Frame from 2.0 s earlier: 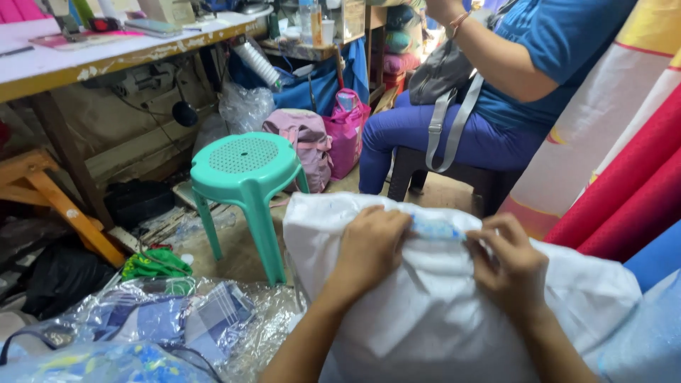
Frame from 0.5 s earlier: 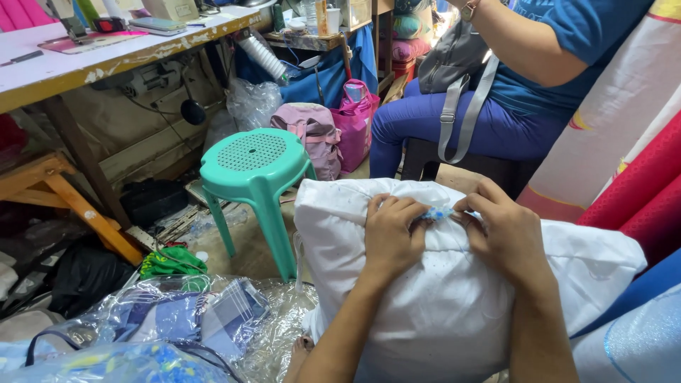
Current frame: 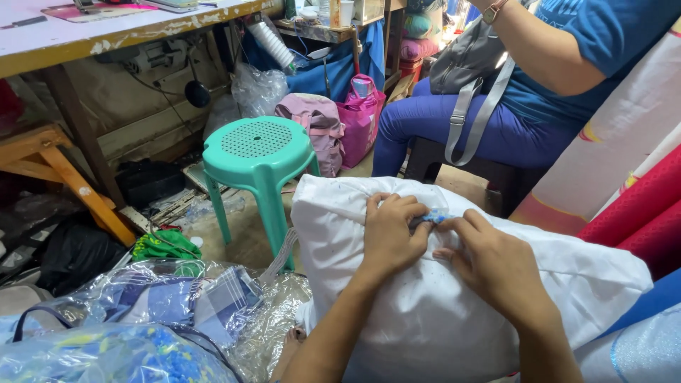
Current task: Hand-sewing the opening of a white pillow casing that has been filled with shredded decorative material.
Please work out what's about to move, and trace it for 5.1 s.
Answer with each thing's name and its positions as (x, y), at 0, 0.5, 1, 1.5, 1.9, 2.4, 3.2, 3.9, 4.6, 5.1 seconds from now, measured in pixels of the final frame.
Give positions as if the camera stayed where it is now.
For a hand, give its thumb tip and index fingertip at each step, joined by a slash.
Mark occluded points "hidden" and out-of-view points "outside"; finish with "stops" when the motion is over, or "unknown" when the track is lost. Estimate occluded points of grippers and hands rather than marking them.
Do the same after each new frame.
white stuffed pillow: (452, 277) (466, 290) (485, 319) (483, 324) (481, 319) (474, 317) (474, 313) (476, 307) (476, 306) (469, 300)
sewing needle with white thread: (438, 226) (537, 209) (487, 272) (482, 270) (476, 268) (472, 265) (475, 261) (491, 270) (548, 208) (541, 187)
left hand: (430, 223)/(430, 219) (443, 244)/(445, 240) (454, 288)/(470, 284) (447, 282)/(469, 278) (451, 276)/(464, 269) (452, 276)/(459, 266) (454, 267)/(461, 261) (447, 258)/(463, 250) (452, 261)/(495, 243) (435, 260)/(478, 253)
right hand: (436, 255)/(444, 230) (545, 218)/(534, 181) (513, 267)/(495, 273) (500, 267)/(487, 276) (493, 270)/(482, 276) (485, 267)/(480, 273) (484, 266)/(485, 269) (497, 279)/(478, 241) (549, 203)/(556, 189) (532, 220)/(546, 178)

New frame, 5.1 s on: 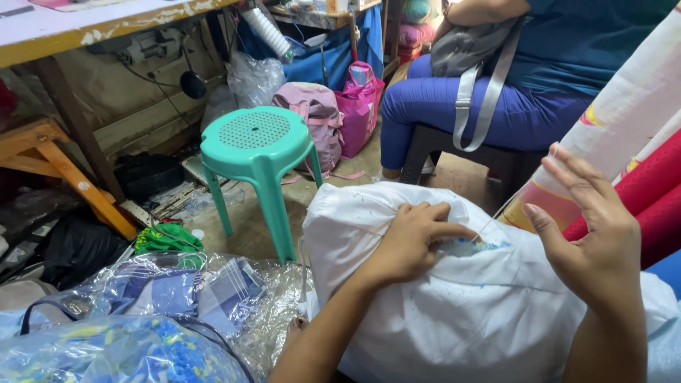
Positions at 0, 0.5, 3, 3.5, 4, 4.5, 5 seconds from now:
left hand: (435, 246)/(477, 239) (443, 243)/(481, 181) (449, 224)/(459, 217) (429, 243)/(440, 210) (421, 253)/(420, 229) (416, 247)/(407, 243) (407, 236)/(411, 233)
right hand: (531, 204)/(545, 161) (558, 191)/(555, 154) (575, 249)/(598, 223) (458, 231)/(457, 227) (469, 240)/(470, 234) (459, 241)/(467, 236) (469, 236)/(475, 231)

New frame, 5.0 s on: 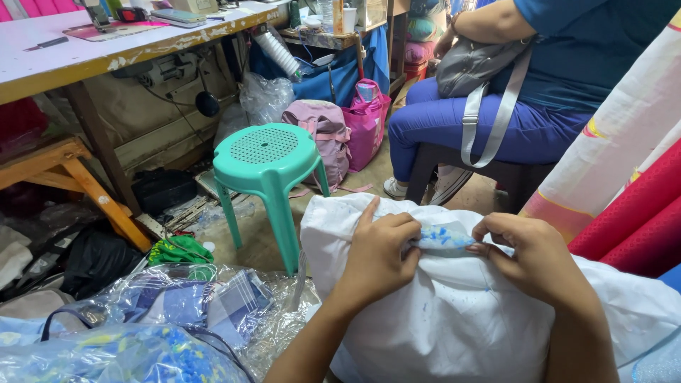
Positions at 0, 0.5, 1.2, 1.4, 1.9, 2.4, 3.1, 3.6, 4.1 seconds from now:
white stuffed pillow: (468, 289) (468, 295) (477, 303) (480, 306) (481, 305) (479, 305) (478, 303) (474, 299) (474, 297)
sewing needle with white thread: hidden hidden (499, 224) (492, 233) (481, 248) (475, 254) (468, 248) (452, 262) (458, 246)
left hand: (410, 250)/(413, 246) (442, 266)/(446, 230) (444, 258)/(452, 257) (446, 261)/(463, 261) (446, 263)/(469, 261) (447, 260)/(467, 258) (445, 259)/(460, 254) (442, 253)/(454, 249) (440, 247)/(449, 243)
right hand: (473, 250)/(478, 245) (472, 252)/(477, 248) (512, 228)/(487, 196) (514, 237)/(496, 213) (500, 246)/(486, 251) (491, 252)/(476, 257) (485, 248)/(472, 247) (464, 271)/(456, 268) (480, 249)/(466, 248)

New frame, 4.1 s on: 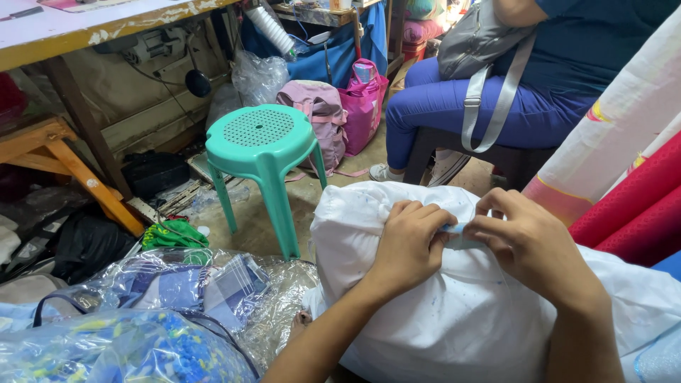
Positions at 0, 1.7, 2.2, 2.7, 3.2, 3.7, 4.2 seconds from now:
white stuffed pillow: (476, 284) (477, 283) (477, 284) (467, 274) (461, 276) (462, 274) (467, 275)
sewing needle with white thread: (461, 232) hidden hidden hidden (445, 219) (448, 222) (457, 216)
left hand: (442, 234)/(452, 230) (431, 238)/(490, 202) (438, 236)/(474, 217) (420, 225)/(437, 219) (421, 236)/(438, 227) (419, 235)/(428, 228) (434, 228)/(448, 227)

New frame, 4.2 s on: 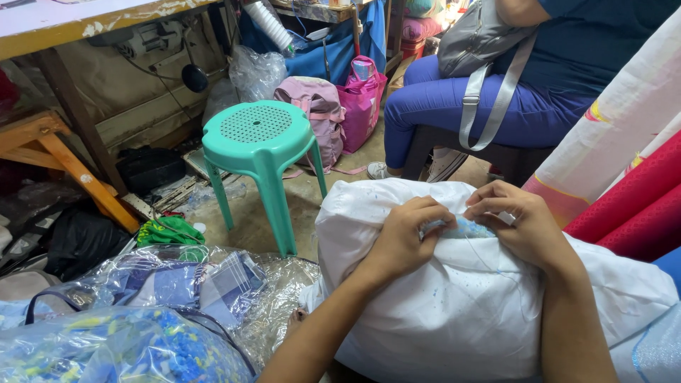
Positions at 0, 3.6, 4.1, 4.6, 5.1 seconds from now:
left hand: (440, 228)/(454, 227) (442, 235)/(466, 201) (433, 243)/(462, 199) (435, 237)/(451, 210) (430, 240)/(448, 244)

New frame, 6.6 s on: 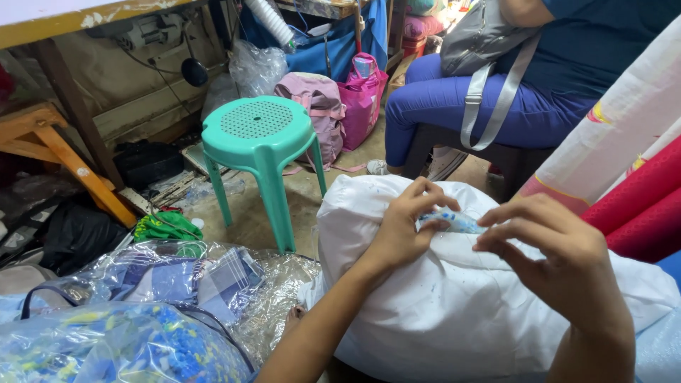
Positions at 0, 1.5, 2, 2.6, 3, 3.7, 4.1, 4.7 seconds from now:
sewing needle with white thread: (472, 245) hidden hidden hidden (446, 222) hidden hidden hidden
left hand: (446, 222)/(458, 212) (455, 231)/(497, 234) (452, 224)/(468, 214) (452, 227)/(473, 213) (435, 225)/(447, 199) (411, 237)/(414, 213) (402, 220)/(409, 223) (413, 231)/(415, 236)

